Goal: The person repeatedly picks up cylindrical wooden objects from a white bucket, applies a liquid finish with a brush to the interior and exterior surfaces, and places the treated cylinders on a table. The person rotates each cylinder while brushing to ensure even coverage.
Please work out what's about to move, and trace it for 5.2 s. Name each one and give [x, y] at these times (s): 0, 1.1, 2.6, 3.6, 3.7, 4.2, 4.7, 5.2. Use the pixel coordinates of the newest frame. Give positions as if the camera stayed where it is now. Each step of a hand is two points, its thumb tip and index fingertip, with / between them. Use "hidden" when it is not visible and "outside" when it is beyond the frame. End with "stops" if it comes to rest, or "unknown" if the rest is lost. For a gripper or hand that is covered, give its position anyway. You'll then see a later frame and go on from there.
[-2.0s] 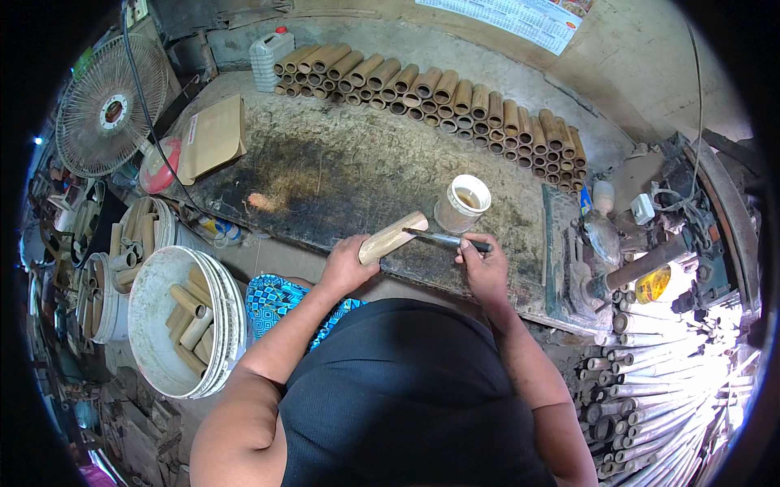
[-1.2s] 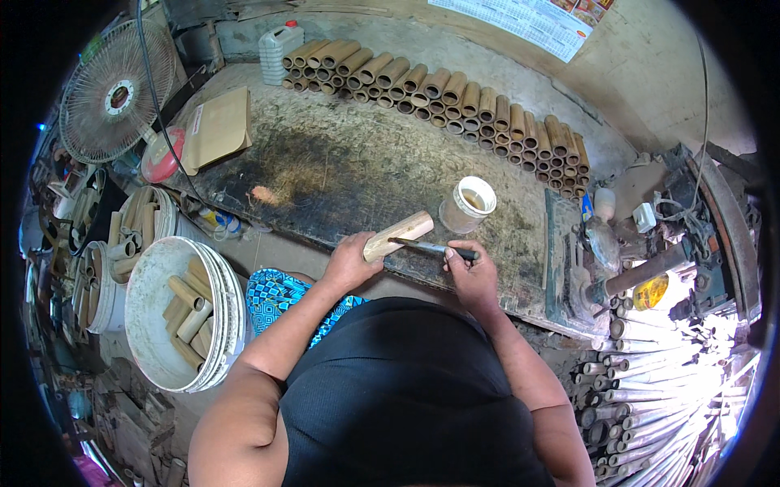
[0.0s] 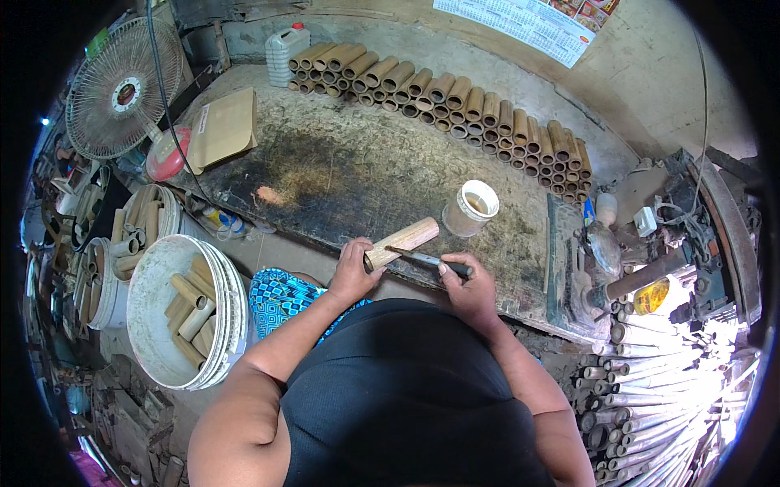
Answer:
long brush with dark handle: [429, 259] [454, 244] [515, 267] [514, 269] [516, 271] [533, 264] [554, 255] [509, 207]
bamboo tube: [402, 243] [402, 243] [522, 125] [524, 121] hidden hidden hidden hidden
bamboo tube: hidden hidden hidden hidden hidden hidden [199, 280] [179, 276]
left hand: [381, 269]/[368, 248] [382, 269]/[369, 248] [516, 135]/[505, 139] [532, 122]/[512, 114] [508, 114]/[491, 107] [174, 273]/[162, 271] [215, 276]/[200, 280] [183, 268]/[186, 264]
right hand: [441, 268]/[444, 260] [465, 254]/[468, 246] [506, 306]/[505, 290] [503, 310]/[503, 296] [504, 312]/[505, 297] [527, 289]/[531, 277] [546, 272]/[552, 258] [520, 207]/[521, 204]

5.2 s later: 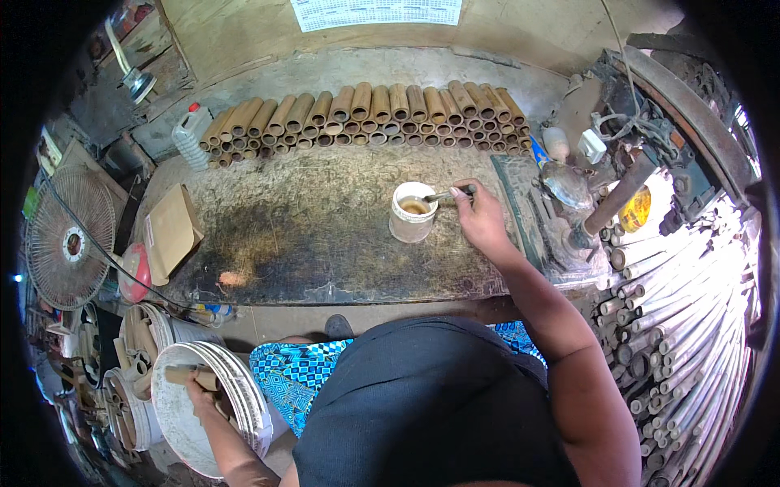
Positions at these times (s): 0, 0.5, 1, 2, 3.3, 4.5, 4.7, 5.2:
long brush with dark handle: [446, 195] [461, 198] [448, 206] [438, 226] [439, 229] [445, 212] [448, 213] [456, 230]
bamboo tube: [191, 377] [281, 263] [382, 240] stops
left hand: [192, 369]/[193, 364] [307, 278]/[290, 265] [396, 261]/[375, 238] stops
right hand: [456, 190]/[458, 187] [469, 209]/[470, 200] [479, 211]/[472, 201] [475, 217]/[461, 212] [473, 230]/[463, 220] [475, 214]/[465, 204] [478, 217]/[469, 207] [487, 232]/[478, 222]

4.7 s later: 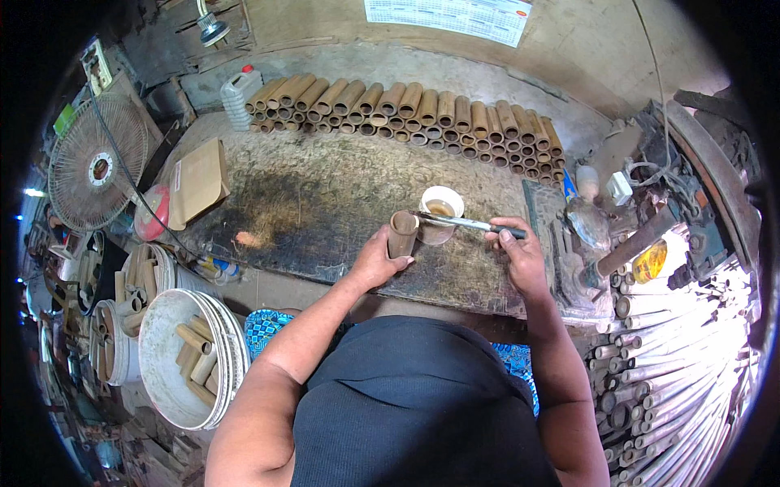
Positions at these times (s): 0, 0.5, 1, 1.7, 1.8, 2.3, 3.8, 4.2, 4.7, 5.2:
long brush with dark handle: [472, 223] [476, 240] [491, 218] [481, 213] [484, 217] [461, 256] [437, 274] [425, 282] [403, 274] [401, 264]
bamboo tube: [402, 235] [401, 236] [401, 235] [403, 235] [404, 234] [414, 246] [410, 262] [400, 270] [387, 263] [381, 259]
left hand: [410, 260]/[396, 228] [411, 260]/[395, 228] [410, 258]/[394, 225] [400, 252]/[396, 220] [399, 252]/[397, 219] [400, 260]/[407, 229] [404, 271]/[406, 243] [409, 278]/[400, 250] [402, 273]/[385, 246] [402, 270]/[385, 245]
right hand: [499, 233]/[493, 221] [505, 248]/[498, 238] [511, 228]/[508, 219] [497, 220]/[497, 211] [504, 225]/[502, 216] [479, 264]/[477, 249] [450, 283]/[446, 268] [429, 292]/[427, 279] [402, 283]/[402, 269] [404, 276]/[404, 259]

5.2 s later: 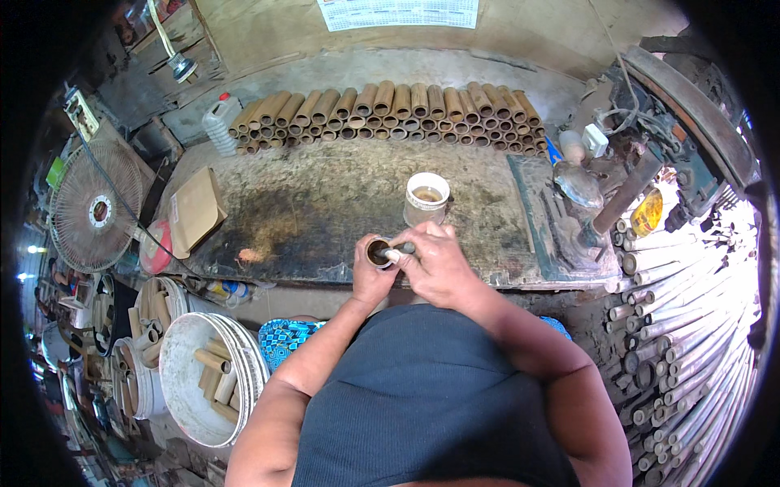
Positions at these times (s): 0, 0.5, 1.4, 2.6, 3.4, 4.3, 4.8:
long brush with dark handle: [392, 250] [399, 241] [417, 243] [435, 261] [439, 269] [455, 197] [448, 188]
bamboo tube: [378, 252] [386, 242] [409, 243] [420, 259] [418, 267] [370, 234] [384, 239]
left hand: [400, 259]/[379, 238] [404, 257]/[382, 233] [415, 259]/[399, 231] [415, 273]/[412, 241] [413, 277]/[414, 247] [377, 228]/[363, 226] [374, 234]/[391, 236]
right hand: [397, 260]/[394, 245] [418, 257]/[402, 241] [419, 250]/[420, 236] [461, 272]/[438, 260] [454, 280]/[436, 263] [469, 210]/[467, 194] [457, 186]/[458, 176]

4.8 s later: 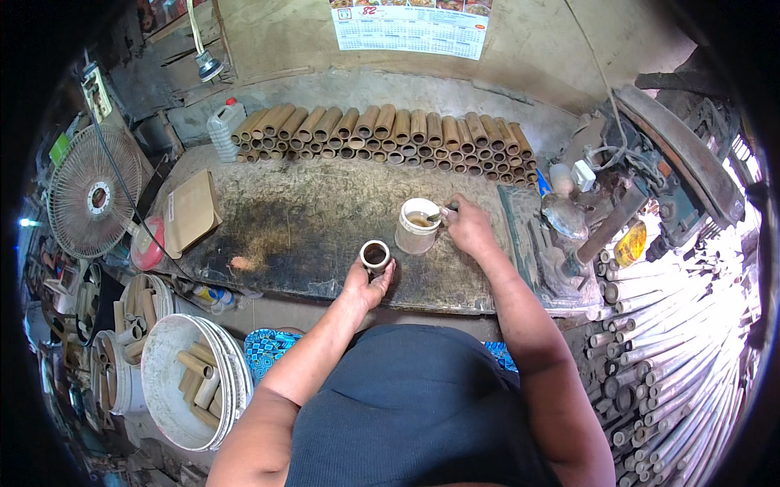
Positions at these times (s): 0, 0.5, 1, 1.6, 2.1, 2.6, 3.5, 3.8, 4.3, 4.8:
long brush with dark handle: [440, 214] [447, 219] [452, 221] [418, 220] [420, 230] [434, 237] [434, 225] [441, 230] [440, 247] [446, 247]
bamboo tube: [374, 259] [369, 237] [369, 237] [380, 240] [382, 242] [380, 243] [383, 244] [382, 245] [382, 244] [390, 250]
left hand: [365, 253]/[382, 257] [357, 237]/[377, 244] [369, 252]/[344, 234] [394, 249]/[374, 231] [395, 252]/[375, 233] [393, 255]/[379, 231] [399, 253]/[377, 231] [399, 253]/[376, 232] [398, 253]/[374, 235] [405, 264]/[386, 240]
right hand: [449, 213]/[450, 204] [457, 226]/[459, 215] [461, 235]/[463, 223] [440, 227]/[437, 215] [445, 235]/[439, 225] [465, 232]/[458, 223] [459, 232]/[456, 221] [467, 239]/[464, 228] [462, 258]/[459, 247] [468, 253]/[466, 244]

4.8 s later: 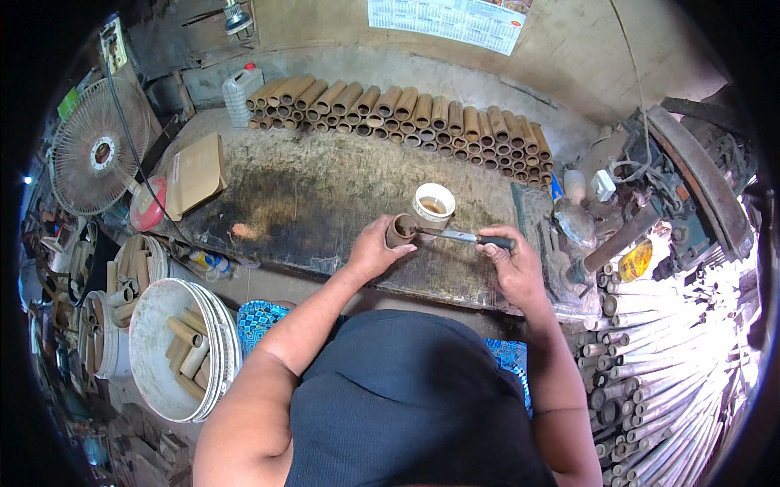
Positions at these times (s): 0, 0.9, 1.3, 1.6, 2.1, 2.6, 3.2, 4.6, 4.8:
long brush with dark handle: [461, 236] [450, 260] [453, 245] [445, 240] [439, 246] [449, 256] [465, 264] [427, 247] [420, 269]
bamboo tube: [400, 233] [423, 252] [412, 244] [403, 242] [396, 239] [415, 243] [425, 261] [397, 251] [402, 260]
left hand: [413, 249]/[396, 223] [419, 266]/[418, 237] [416, 261]/[411, 229] [410, 258]/[404, 228] [407, 255]/[398, 226] [417, 259]/[411, 229] [416, 274]/[421, 244] [416, 263]/[400, 237] [415, 273]/[406, 244]
right hand: [482, 246]/[481, 236] [465, 274]/[463, 258] [469, 258]/[470, 243] [462, 254]/[462, 240] [453, 258]/[455, 241] [461, 277]/[457, 259] [479, 267]/[477, 259] [437, 255]/[435, 241] [419, 275]/[419, 261]

